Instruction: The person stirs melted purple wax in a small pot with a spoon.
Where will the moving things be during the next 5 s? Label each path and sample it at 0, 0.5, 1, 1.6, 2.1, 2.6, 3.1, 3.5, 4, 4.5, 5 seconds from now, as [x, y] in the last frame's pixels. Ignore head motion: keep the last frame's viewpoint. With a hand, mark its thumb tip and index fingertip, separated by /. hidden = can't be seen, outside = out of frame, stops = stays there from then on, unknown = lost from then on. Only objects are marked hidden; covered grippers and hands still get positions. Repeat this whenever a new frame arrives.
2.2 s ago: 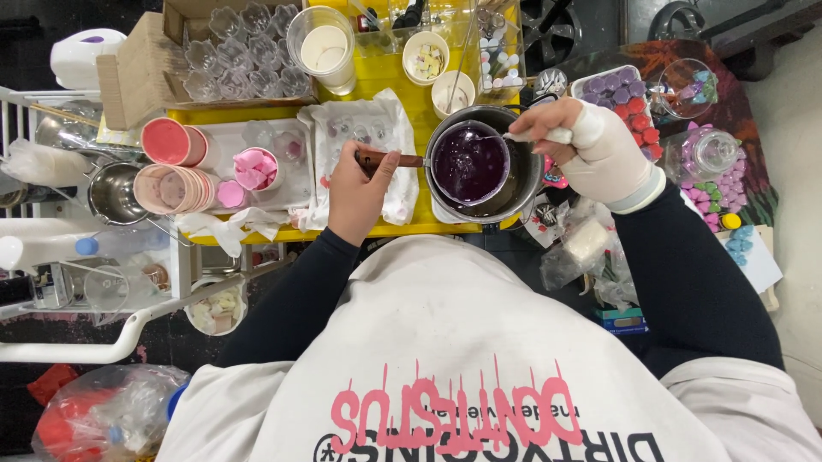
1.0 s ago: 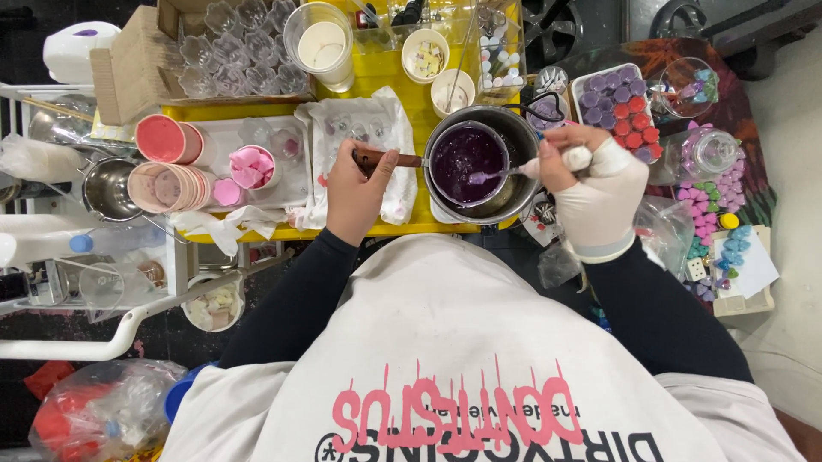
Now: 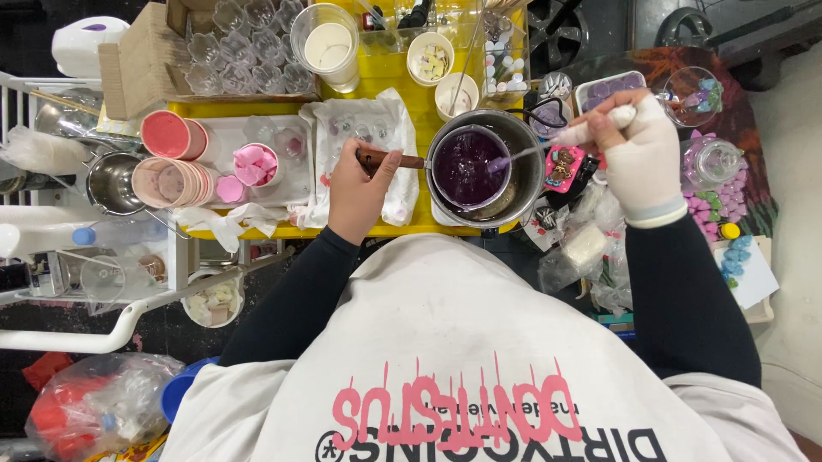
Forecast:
metal spoon with white-wrapped handle: [556, 141] [538, 130] [528, 152] [533, 144] [483, 111] [443, 171] [491, 161] [489, 206] [490, 195] [524, 175] [517, 154]
left hand: [399, 153]/[378, 158] [400, 154]/[378, 157] [399, 154]/[378, 157] [399, 153]/[378, 157] [402, 157]/[382, 158] [401, 158]/[382, 160] [400, 155]/[380, 158] [399, 154]/[378, 157] [397, 154]/[377, 155] [396, 153]/[378, 154] [398, 152]/[370, 129]
right hand: [597, 111]/[600, 111] [560, 131]/[568, 127] [541, 153]/[550, 146] [533, 120]/[542, 121] [469, 85]/[484, 78] [449, 185]/[432, 178] [518, 179]/[496, 179] [533, 220]/[499, 218] [504, 220]/[494, 201] [529, 181]/[537, 168] [520, 147]/[537, 127]

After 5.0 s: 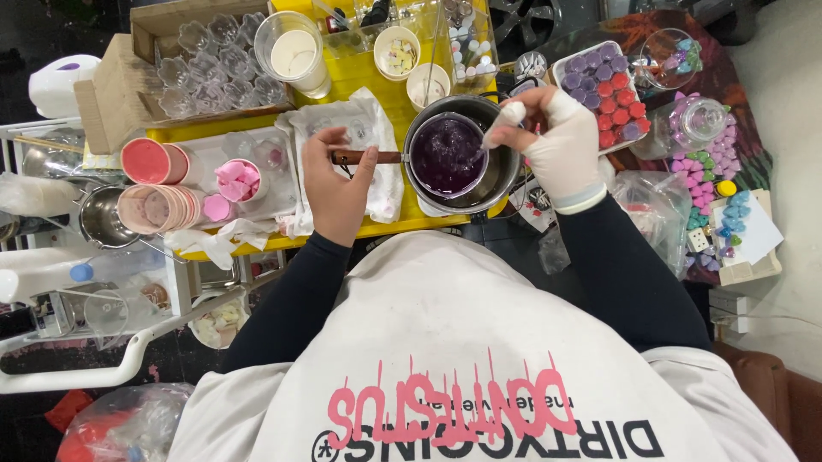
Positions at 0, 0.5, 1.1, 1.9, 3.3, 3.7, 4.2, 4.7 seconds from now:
metal spoon with white-wrapped handle: [491, 139] [503, 128] [508, 130] [509, 138] [506, 154] [449, 173] [462, 203] [464, 206]
left hand: [373, 151]/[343, 131] [499, 212]/[491, 183] [501, 209]/[474, 193] [415, 195]/[432, 160] [359, 164]/[349, 126] [362, 163]/[352, 127] [363, 161]/[344, 120] [363, 160]/[347, 120]
right hand: [492, 131]/[507, 109] [507, 113]/[524, 98] [515, 119]/[531, 104] [522, 125]/[535, 110] [521, 156]/[531, 142] [451, 190]/[446, 178] [506, 236]/[479, 236] [508, 237]/[481, 236]

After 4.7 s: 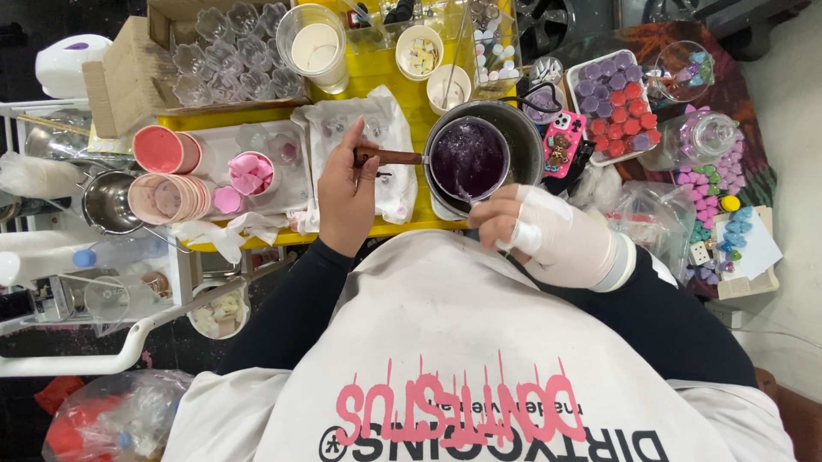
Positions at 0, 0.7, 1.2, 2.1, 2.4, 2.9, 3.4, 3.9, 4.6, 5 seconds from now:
metal spoon with white-wrapped handle: [477, 212] [474, 213] [497, 211] [458, 149] [460, 104] [508, 85] [531, 124] [490, 103] [538, 129] [523, 146]
right hand: [520, 244]/[493, 243] [523, 246]/[495, 248] [545, 241]/[526, 238] [462, 153]/[475, 131] [461, 100]/[476, 73] [515, 65]/[545, 50] [539, 109]/[570, 93] [495, 93]/[518, 78] [546, 109]/[577, 102] [530, 139]/[555, 129]

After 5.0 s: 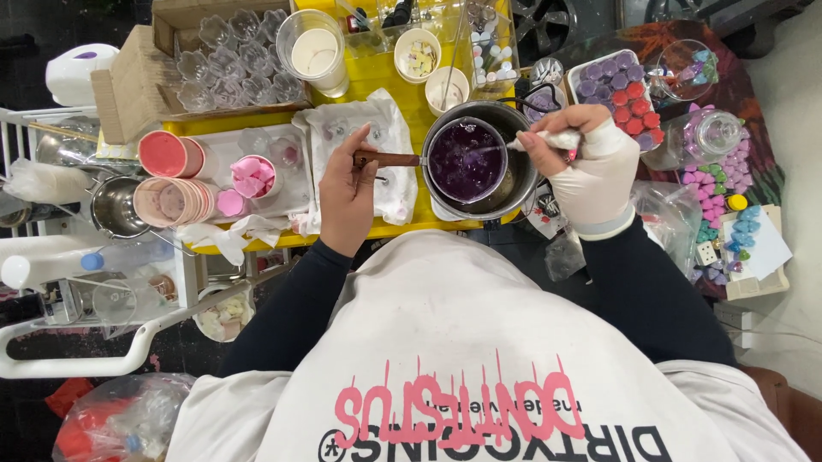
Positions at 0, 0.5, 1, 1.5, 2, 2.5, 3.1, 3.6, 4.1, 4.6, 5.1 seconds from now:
metal spoon with white-wrapped handle: [519, 144] [532, 160] [522, 152] [518, 156] [500, 166] [508, 181] [480, 177] [505, 168] [503, 186] [490, 173] [509, 158]
left hand: [375, 164]/[367, 126] [375, 164]/[367, 126] [375, 163]/[364, 125] [377, 163]/[368, 129] [383, 167]/[372, 141] stops
right hand: [526, 137]/[551, 127] [540, 148]/[547, 139] [528, 146]/[537, 137] [512, 160]/[525, 149] [501, 175]/[506, 168] [509, 184]/[510, 173] [481, 188]/[488, 180] [506, 174]/[509, 168] [502, 186]/[506, 172] [484, 183]/[493, 165] [504, 163]/[514, 145]

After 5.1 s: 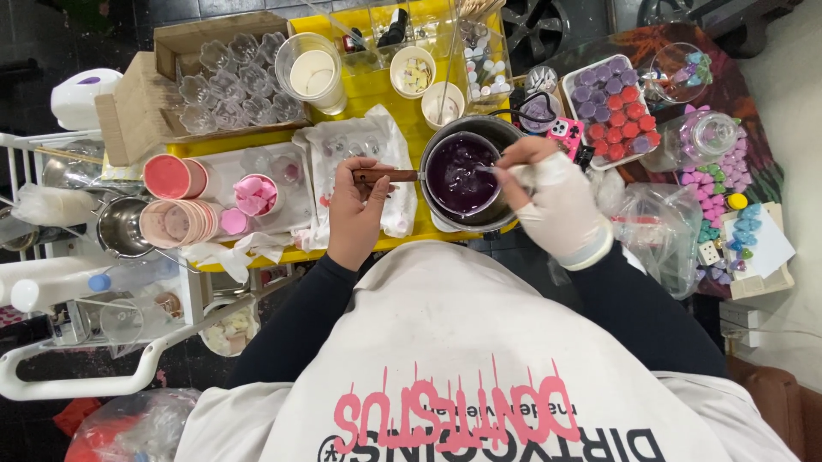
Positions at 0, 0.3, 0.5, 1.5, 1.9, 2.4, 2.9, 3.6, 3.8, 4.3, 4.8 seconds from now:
metal spoon with white-wrapped handle: [505, 171] [505, 174] [516, 162] [520, 182] [517, 172] [514, 173] [494, 180] [518, 188] [488, 184] [507, 175] [508, 197]
left hand: [385, 180]/[374, 163] [384, 179]/[373, 161] [384, 177]/[372, 158] [389, 166]/[378, 143] [390, 167]/[375, 154] stops
right hand: [500, 176]/[509, 159] [503, 181]/[520, 160] [521, 166]/[534, 145] [532, 174]/[541, 162] [525, 167]/[539, 153] [520, 171]/[535, 154] [501, 189]/[512, 174] [517, 195]/[519, 185] [489, 198]/[496, 196] [503, 184]/[512, 179] [511, 202]/[516, 200]

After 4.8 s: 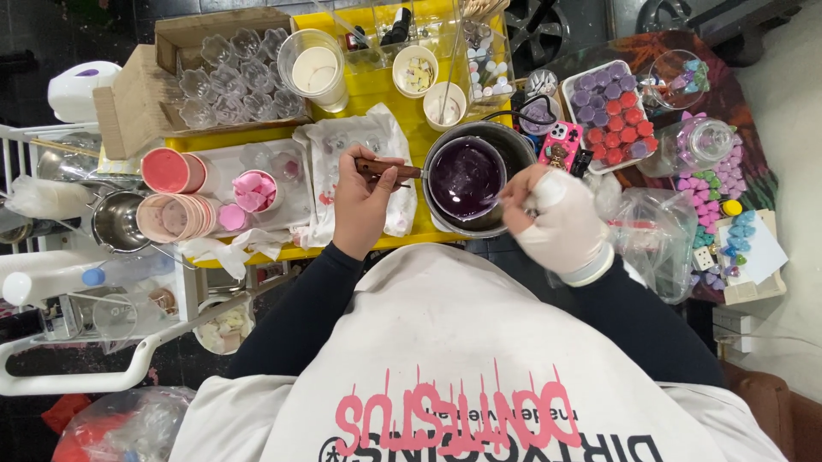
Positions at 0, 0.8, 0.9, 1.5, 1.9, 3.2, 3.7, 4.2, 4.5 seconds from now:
metal spoon with white-wrapped handle: [507, 201] [497, 205] [483, 197] [511, 196] [513, 185] [489, 202] [494, 178] [510, 192] [504, 179]
right hand: [511, 206]/[516, 204] [499, 216]/[503, 208] [484, 209]/[490, 203] [511, 199]/[510, 189] [515, 187]/[517, 176] [494, 212]/[491, 199] [501, 192]/[498, 178] [512, 195]/[511, 181] [503, 184]/[505, 169]

